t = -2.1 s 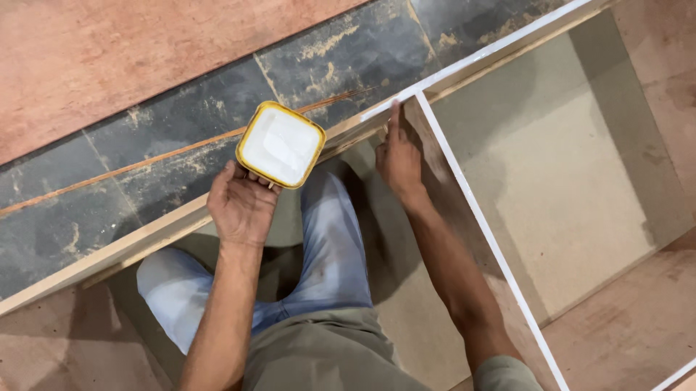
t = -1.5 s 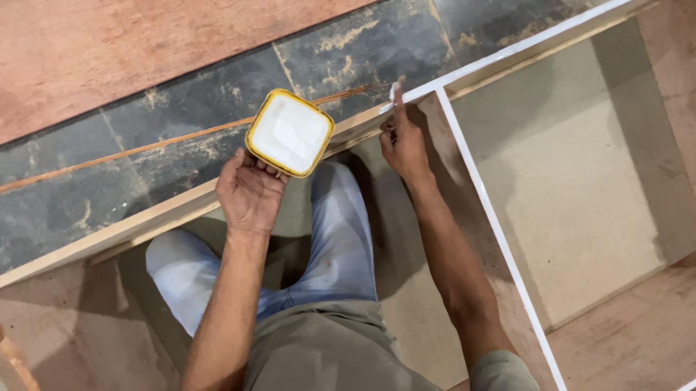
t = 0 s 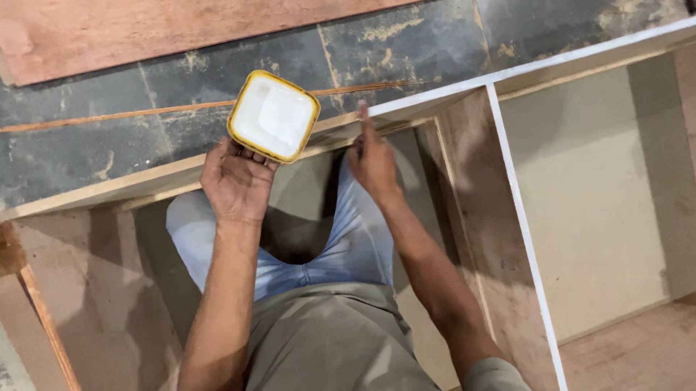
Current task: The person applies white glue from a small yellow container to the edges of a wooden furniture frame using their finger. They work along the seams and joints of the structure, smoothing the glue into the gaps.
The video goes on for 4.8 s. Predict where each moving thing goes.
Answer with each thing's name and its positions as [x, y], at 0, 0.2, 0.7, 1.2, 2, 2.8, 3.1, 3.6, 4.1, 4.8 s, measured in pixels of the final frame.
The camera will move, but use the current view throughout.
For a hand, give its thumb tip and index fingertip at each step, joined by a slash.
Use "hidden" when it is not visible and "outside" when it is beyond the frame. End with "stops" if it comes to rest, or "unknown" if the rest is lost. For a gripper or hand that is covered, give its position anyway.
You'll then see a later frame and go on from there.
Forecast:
small yellow glue container: [273, 116] [264, 125] [250, 130] [257, 136] [258, 135] [241, 151] [227, 137] [197, 167] [195, 164] [191, 167]
left hand: [222, 143]/[244, 127] [212, 152]/[233, 133] [198, 160]/[219, 139] [207, 162]/[227, 141] [210, 162]/[224, 148] [211, 175]/[214, 173] [193, 177]/[207, 163] [157, 206]/[171, 187] [150, 206]/[170, 183] [149, 210]/[166, 189]
right hand: [359, 150]/[371, 103] [358, 147]/[376, 101] [347, 150]/[358, 103] [342, 179]/[337, 140] [374, 146]/[384, 117] [268, 218]/[254, 149] [281, 203]/[272, 159] [330, 148]/[361, 103] [330, 153]/[344, 114] [316, 152]/[321, 131]

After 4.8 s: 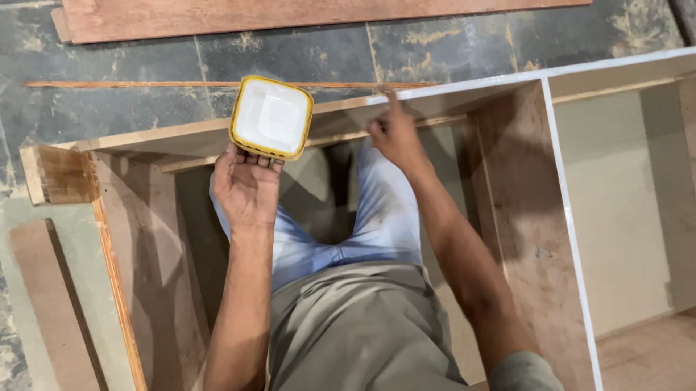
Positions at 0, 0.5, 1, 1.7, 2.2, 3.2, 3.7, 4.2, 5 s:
small yellow glue container: [271, 117] [258, 124] [245, 127] [228, 138] [225, 141] [246, 131] [252, 115] [246, 127] [190, 122]
left hand: [228, 152]/[242, 137] [217, 158]/[232, 143] [205, 164]/[221, 148] [189, 175]/[205, 160] [189, 178]/[204, 161] [206, 167]/[220, 154] [215, 146]/[229, 140] [197, 155]/[202, 151] [158, 164]/[174, 152]
right hand: [371, 128]/[379, 107] [367, 134]/[387, 86] [367, 136]/[392, 91] [332, 144]/[354, 95] [311, 158]/[314, 105] [373, 137]/[373, 103] [357, 155]/[361, 112] [340, 151]/[334, 119] [239, 201]/[232, 140]

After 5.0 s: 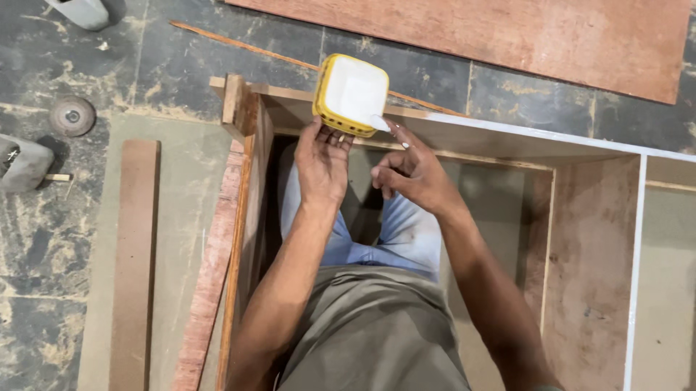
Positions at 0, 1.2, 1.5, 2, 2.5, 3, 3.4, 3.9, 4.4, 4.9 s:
small yellow glue container: [351, 96] [317, 128] [317, 139] [311, 159] [292, 163] [287, 165] [283, 168] [276, 167] [290, 159] [316, 153]
left hand: [312, 121]/[324, 116] [273, 147]/[294, 136] [275, 153]/[291, 141] [270, 170]/[287, 162] [250, 177]/[262, 168] [244, 185]/[257, 172] [239, 185]/[253, 176] [232, 187]/[245, 175] [245, 178]/[260, 164] [271, 167]/[287, 154]
right hand: [377, 174]/[382, 121] [382, 162]/[398, 137] [393, 142]/[411, 104] [379, 149]/[405, 104] [378, 148]/[418, 110] [357, 155]/[361, 106] [329, 135]/[354, 90] [332, 142]/[360, 99] [359, 146]/[372, 101] [438, 160]/[450, 145]

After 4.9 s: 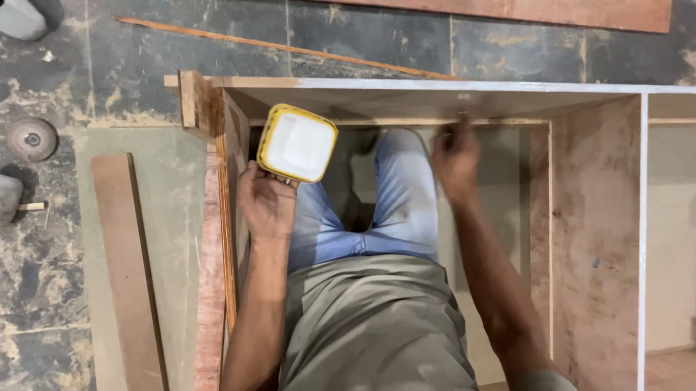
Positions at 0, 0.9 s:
small yellow glue container: [297, 143] [300, 111]
left hand: [251, 166]/[266, 150] [257, 141]/[269, 138]
right hand: [428, 131]/[439, 113] [345, 176]/[338, 133]

